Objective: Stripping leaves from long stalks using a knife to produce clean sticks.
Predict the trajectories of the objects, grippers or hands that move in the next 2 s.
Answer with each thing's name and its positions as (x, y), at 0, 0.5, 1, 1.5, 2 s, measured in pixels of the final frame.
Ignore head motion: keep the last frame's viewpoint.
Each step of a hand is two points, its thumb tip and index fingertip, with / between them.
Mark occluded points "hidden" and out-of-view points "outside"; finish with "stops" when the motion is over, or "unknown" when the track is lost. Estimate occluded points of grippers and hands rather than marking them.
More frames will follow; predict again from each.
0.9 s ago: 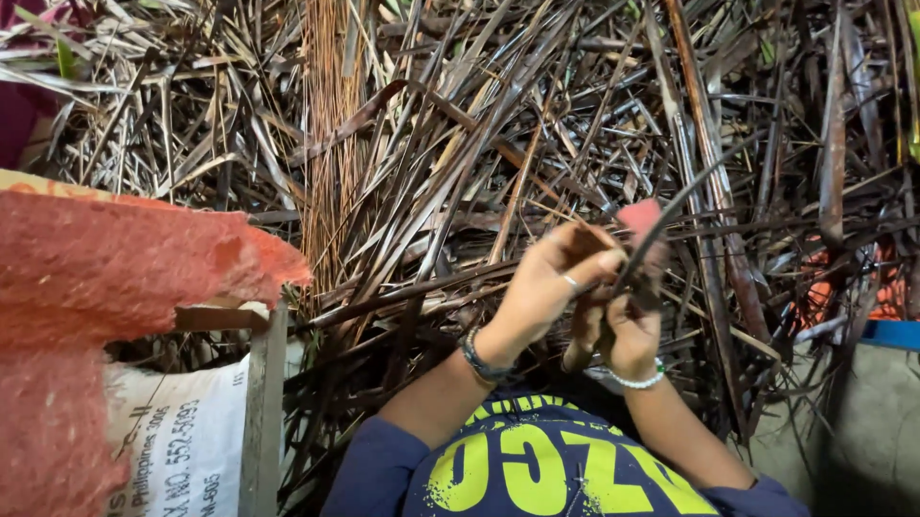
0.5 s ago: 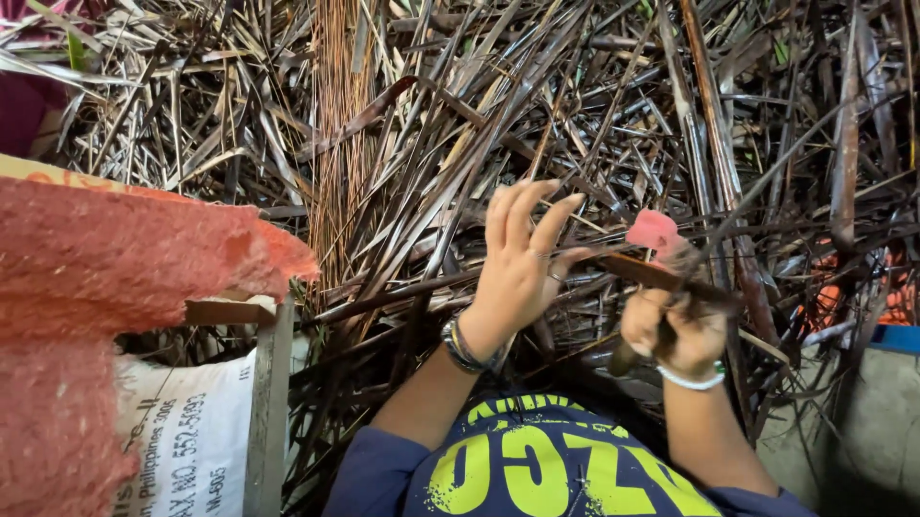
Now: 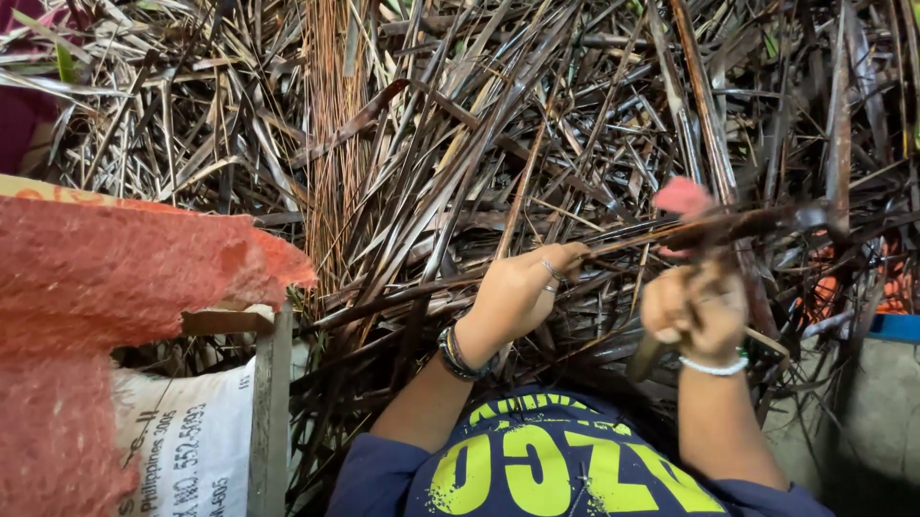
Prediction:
curved sickle knife: (696, 251) (632, 218) (633, 207) (667, 203) (518, 250)
long brown palm leaf stalk: (661, 234) (621, 242) (586, 252) (566, 253) (540, 271)
left hand: (550, 268)/(584, 251) (559, 273)/(574, 264) (517, 296)/(531, 299) (477, 300)/(490, 317) (501, 302)/(513, 310)
right hand: (699, 276)/(688, 277) (636, 264)/(618, 247) (634, 238)/(627, 238) (667, 222)/(647, 209) (552, 288)/(528, 265)

